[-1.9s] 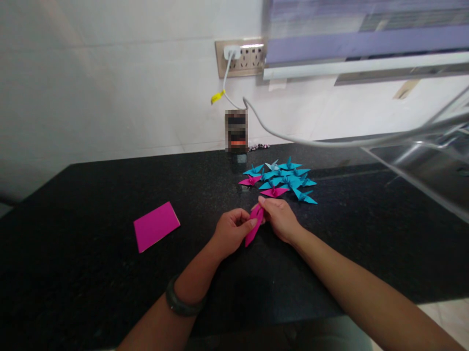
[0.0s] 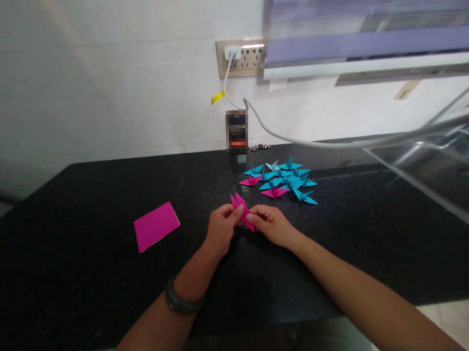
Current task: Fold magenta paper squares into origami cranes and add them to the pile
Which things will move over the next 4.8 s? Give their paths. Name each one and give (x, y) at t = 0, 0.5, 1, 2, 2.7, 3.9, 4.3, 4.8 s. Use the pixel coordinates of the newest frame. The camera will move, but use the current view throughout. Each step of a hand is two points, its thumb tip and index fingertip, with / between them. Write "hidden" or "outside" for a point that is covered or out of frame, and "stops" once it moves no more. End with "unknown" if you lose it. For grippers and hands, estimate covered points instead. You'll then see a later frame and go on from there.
magenta origami crane: (243, 212) (241, 212) (244, 216) (251, 220) (250, 220) (248, 208) (243, 212) (247, 215)
left hand: (243, 207)/(243, 215) (241, 205)/(240, 214) (245, 208)/(245, 216) (252, 210)/(254, 219) (251, 212)/(250, 224) (246, 208)/(248, 212) (243, 205)/(244, 211) (248, 209)/(248, 211)
right hand: (248, 215)/(251, 225) (247, 220)/(246, 219) (252, 222)/(242, 217) (249, 214)/(254, 218) (250, 210)/(254, 220) (249, 218)/(252, 219) (254, 223)/(240, 211) (252, 219)/(242, 217)

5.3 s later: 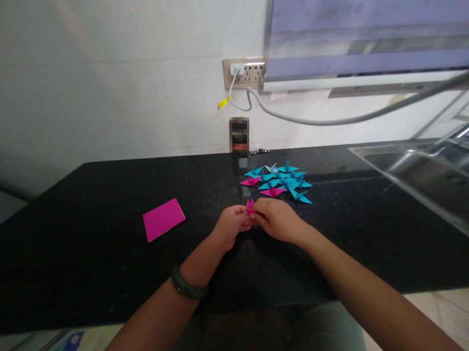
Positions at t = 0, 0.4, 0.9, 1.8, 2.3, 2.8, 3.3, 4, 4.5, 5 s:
magenta origami crane: (250, 208) (245, 203) (248, 199) (251, 206) (245, 200) stops
left hand: (256, 217)/(254, 215) (251, 206)/(248, 207) (251, 202)/(249, 204) (256, 208)/(253, 210) (247, 201)/(246, 206) (246, 197)/(247, 208) (243, 196)/(247, 207) (253, 202)/(247, 202) (244, 202)/(245, 202) (245, 204)/(245, 203)
right hand: (253, 217)/(254, 220) (244, 208)/(252, 213) (246, 205)/(252, 205) (248, 201)/(257, 207) (243, 207)/(251, 210) (245, 207)/(249, 209) (246, 206)/(247, 208) (249, 201)/(252, 204) (245, 203)/(248, 201) (247, 204)/(250, 205)

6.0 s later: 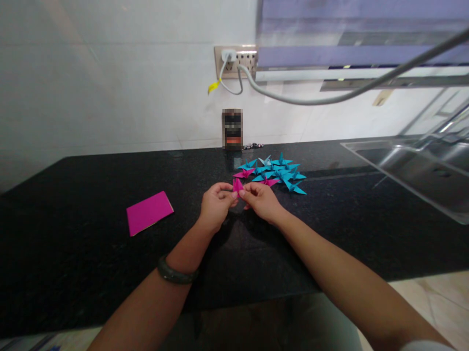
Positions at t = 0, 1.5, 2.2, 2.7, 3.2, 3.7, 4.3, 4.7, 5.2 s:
left hand: (240, 193)/(233, 189) (242, 191)/(237, 196) (245, 196)/(240, 196) (246, 200)/(243, 199) (246, 198)/(244, 200) (245, 197)/(245, 195) (244, 194)/(242, 195) (240, 194)/(239, 197) (244, 192)/(243, 189)

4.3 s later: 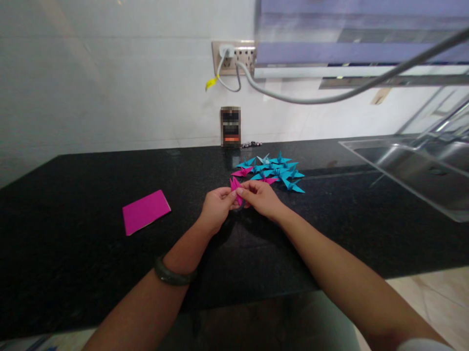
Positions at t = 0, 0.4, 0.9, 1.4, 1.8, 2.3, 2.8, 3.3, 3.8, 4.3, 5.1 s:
right hand: (237, 190)/(237, 194) (239, 192)/(242, 196) (239, 189)/(236, 194) (237, 189)/(240, 187) (238, 190)/(240, 186) (241, 186)/(246, 188) (240, 189)/(244, 188) (241, 188)/(237, 181) (242, 187)/(235, 183) (240, 190)/(244, 191) (240, 196)/(238, 196)

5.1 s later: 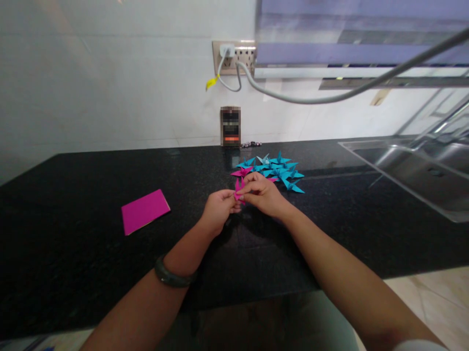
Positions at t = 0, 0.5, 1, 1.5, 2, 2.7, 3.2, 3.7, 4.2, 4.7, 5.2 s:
magenta origami crane: (239, 190) (239, 191) (241, 193) (240, 192) (238, 193) (240, 197) (238, 198) (239, 201) stops
left hand: (242, 195)/(242, 197) (240, 195)/(241, 197) (245, 191)/(242, 198) (241, 192)/(239, 199) (242, 190)/(239, 190) stops
right hand: (240, 196)/(237, 196) (239, 191)/(241, 191) (241, 189)/(243, 181) (240, 188)/(248, 196) (240, 190)/(241, 190) stops

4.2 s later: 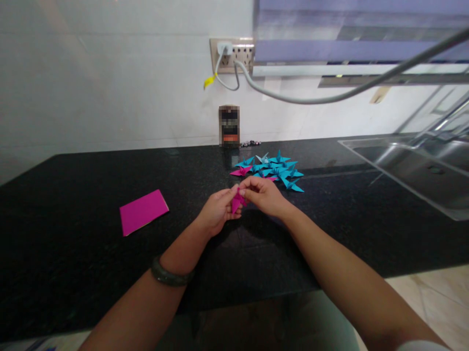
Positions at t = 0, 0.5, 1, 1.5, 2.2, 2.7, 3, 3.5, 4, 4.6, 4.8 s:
magenta origami crane: (237, 201) (236, 202) (236, 203) (235, 204) (237, 202) (239, 199) (239, 199) (241, 197) (240, 191) stops
left hand: (238, 187)/(240, 195) (239, 186)/(240, 196) (240, 186)/(241, 197) (239, 187)/(240, 197) (237, 187)/(241, 196) (242, 191)/(241, 197) (243, 193)/(241, 197) (245, 194)/(243, 191) (240, 192)/(234, 187) stops
right hand: (239, 192)/(240, 193) (239, 192)/(240, 193) (239, 193)/(240, 192) (236, 196)/(237, 195) (238, 192)/(238, 194) (244, 187)/(244, 191) (242, 188)/(243, 192) (242, 179)/(243, 191) (241, 186)/(242, 183) stops

